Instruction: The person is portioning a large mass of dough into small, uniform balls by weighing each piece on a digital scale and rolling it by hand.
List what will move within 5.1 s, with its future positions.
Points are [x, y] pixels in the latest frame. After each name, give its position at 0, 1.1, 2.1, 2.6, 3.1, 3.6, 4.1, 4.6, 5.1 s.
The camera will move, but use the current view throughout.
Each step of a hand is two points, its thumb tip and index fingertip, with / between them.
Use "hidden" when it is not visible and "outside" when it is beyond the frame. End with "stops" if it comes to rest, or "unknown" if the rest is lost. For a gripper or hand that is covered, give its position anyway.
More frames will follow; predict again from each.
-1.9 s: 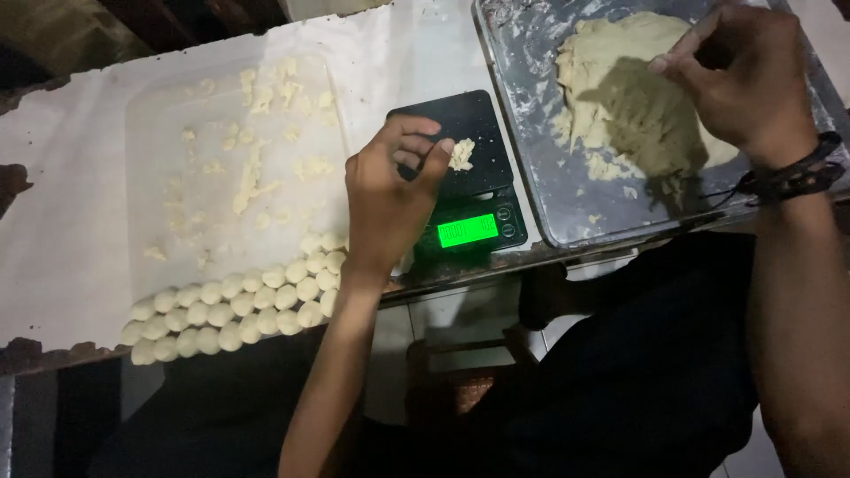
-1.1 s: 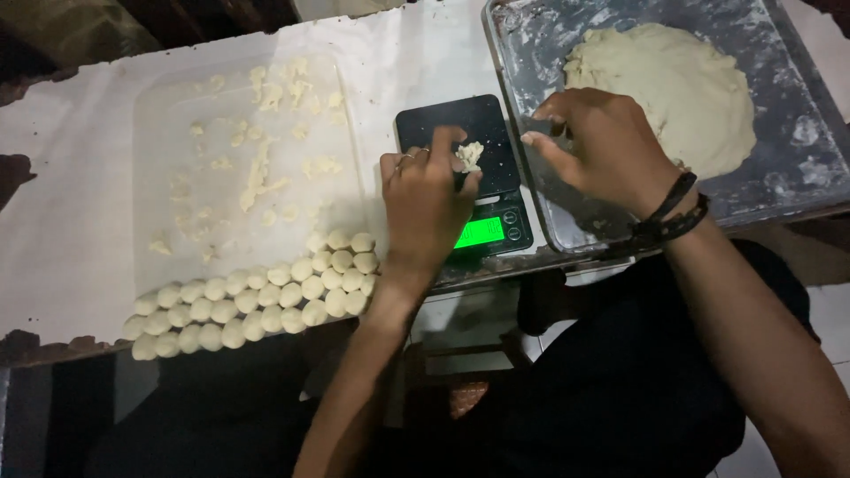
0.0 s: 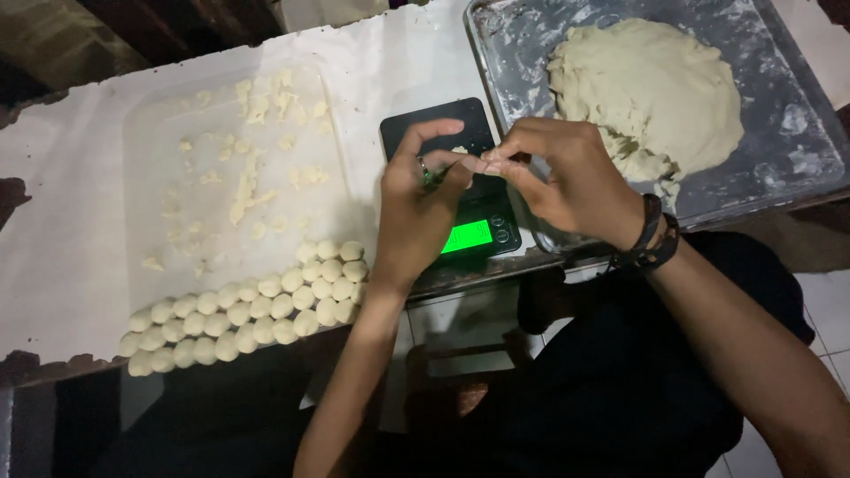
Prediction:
left hand: [467, 162]/[461, 130] [437, 175]/[443, 148] [484, 154]/[480, 119] [489, 135]/[488, 113] [452, 181]/[440, 149] [446, 179]/[447, 148] [442, 148]/[429, 126] [520, 125]/[511, 95] [512, 137]/[494, 112]
right hand: [489, 164]/[484, 167] [628, 74]/[665, 28] [498, 159]/[493, 153] [533, 121]/[525, 131] [652, 37]/[638, 74] [645, 69]/[651, 83] [639, 89]/[643, 63] [526, 135]/[528, 128] [647, 45]/[634, 70]

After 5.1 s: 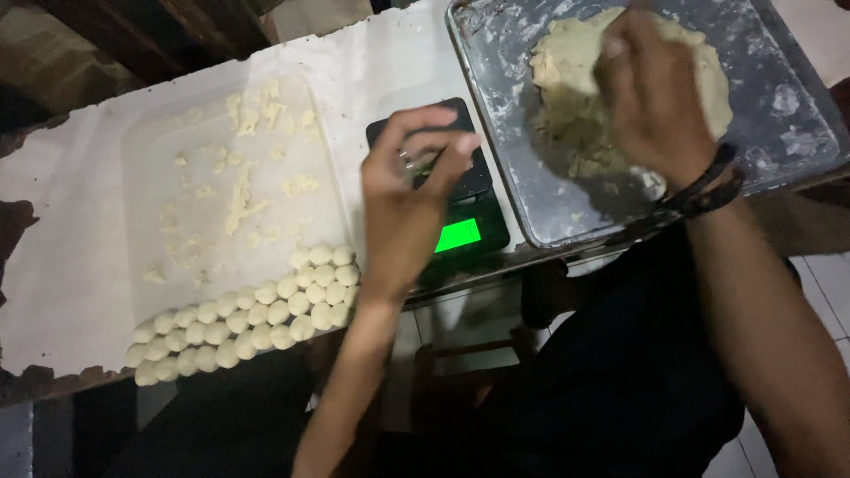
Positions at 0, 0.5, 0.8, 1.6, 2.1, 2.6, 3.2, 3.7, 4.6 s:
left hand: [474, 142]/[460, 117] [366, 214]/[361, 205] [349, 227]/[341, 213] [344, 227]/[337, 214] [344, 229]/[339, 217] [355, 227]/[346, 215] [349, 232]/[344, 216] [331, 216]/[317, 198] [294, 238]/[358, 184]
right hand: [614, 40]/[607, 64] [630, 46]/[638, 69] [637, 52]/[631, 58] [663, 77]/[641, 62] [642, 70]/[642, 95] [626, 93]/[648, 93] [631, 78]/[632, 80] [513, 128]/[496, 102] [366, 279]/[355, 278]

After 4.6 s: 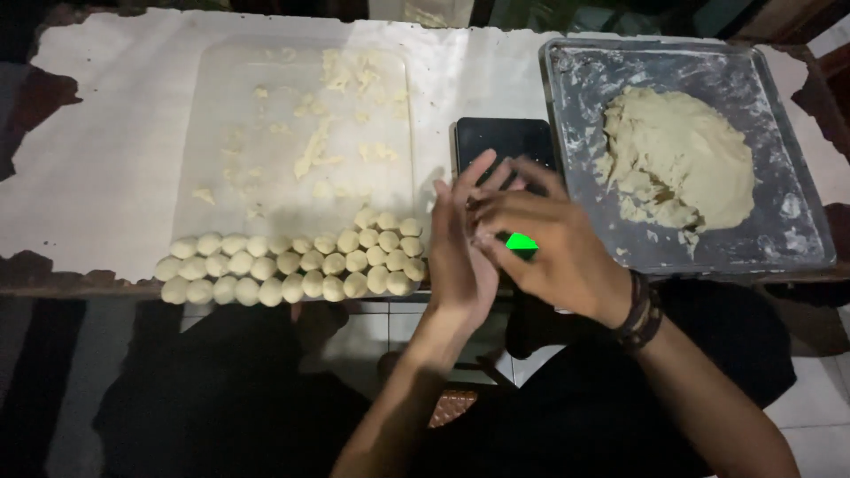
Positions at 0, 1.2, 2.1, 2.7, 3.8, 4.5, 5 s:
small dough portion: hidden hidden [517, 163] [524, 150] [511, 158] [336, 222] hidden
left hand: [436, 185]/[490, 158] [421, 221]/[477, 166] [304, 223]/[376, 161] [404, 183]/[418, 176] [200, 238]/[235, 204] [135, 245]/[156, 224] [333, 237]/[340, 213]
right hand: [484, 243]/[480, 238] [408, 412]/[374, 298] [519, 155]/[522, 140] [679, 92]/[666, 100] [518, 146]/[517, 125] [351, 218]/[348, 223] [392, 207]/[376, 182]

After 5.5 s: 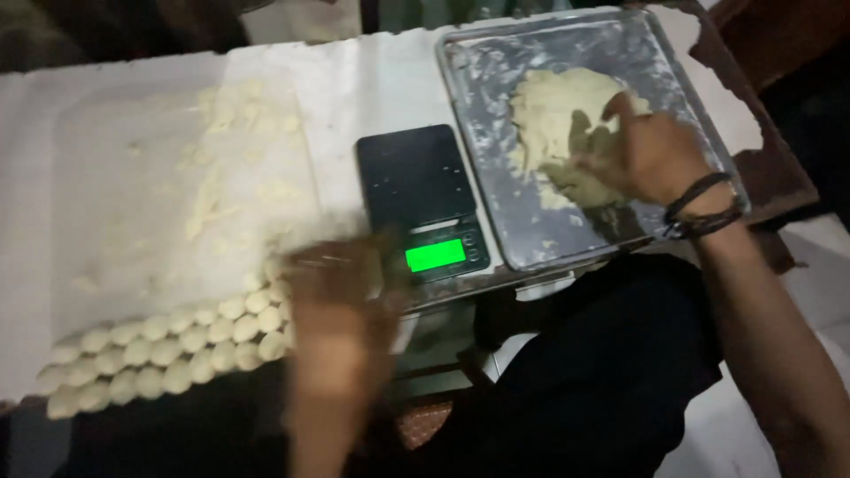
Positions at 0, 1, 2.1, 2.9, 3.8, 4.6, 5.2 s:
small dough portion: hidden hidden [427, 152] [427, 182] stops
left hand: [403, 264]/[398, 247] [609, 318]/[580, 247] [427, 162]/[432, 147] [562, 290]/[552, 274] [513, 229]/[508, 199] [398, 162]/[417, 130] [426, 143]/[423, 134]
right hand: [576, 166]/[607, 111] [620, 190]/[618, 171] [475, 185]/[472, 106] [600, 172]/[620, 132] [541, 161]/[568, 109] [630, 139]/[592, 84] [615, 170]/[624, 139]

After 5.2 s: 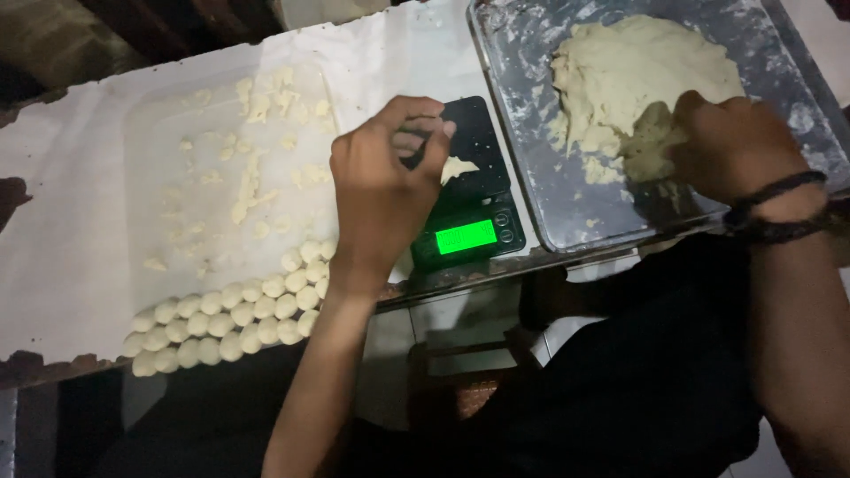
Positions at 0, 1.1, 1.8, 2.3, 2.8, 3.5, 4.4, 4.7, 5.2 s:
small dough portion: [457, 167] [457, 167] [457, 167] [457, 167] hidden hidden [419, 173] [423, 174] [436, 172]
left hand: [447, 125]/[445, 116] [488, 161]/[500, 148] [454, 142]/[444, 154] [473, 151]/[462, 155] [508, 176]/[519, 153] [496, 163]/[485, 146] [328, 180]/[340, 154] [342, 186]/[353, 166] [424, 196]/[414, 158]
right hand: [677, 153]/[692, 117] [530, 165]/[524, 106] [684, 141]/[688, 120] [650, 94]/[660, 80] [528, 172]/[519, 126] [510, 168]/[516, 169] [450, 157]/[437, 150] [444, 152]/[449, 148] [465, 174]/[453, 164]

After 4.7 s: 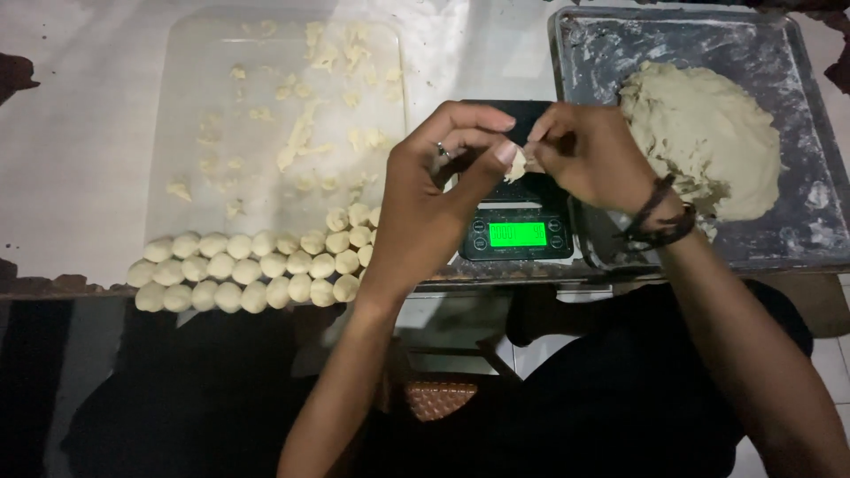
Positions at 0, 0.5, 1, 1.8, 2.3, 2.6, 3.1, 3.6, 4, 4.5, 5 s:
small dough portion: [518, 162] [535, 162] [535, 162] [535, 162] [535, 162] [535, 162] [535, 162] [535, 162] [522, 175] [466, 243] hidden
left hand: [512, 147]/[515, 130] [572, 178]/[557, 139] [579, 186]/[565, 164] [548, 157]/[534, 143] [547, 159]/[535, 147] [541, 158]/[529, 146] [546, 159]/[534, 148] [528, 150]/[521, 144] [510, 165]/[500, 153] [414, 173]/[496, 136] [382, 208]/[485, 130]
right hand: [530, 147]/[537, 144] [578, 170]/[573, 157] [617, 171]/[614, 172] [760, 91]/[780, 96] [794, 97]/[779, 107] [817, 124]/[766, 115] [802, 132]/[765, 126] [596, 165]/[566, 139] [537, 184]/[530, 180] [492, 253]/[478, 227] [431, 433]/[380, 303]

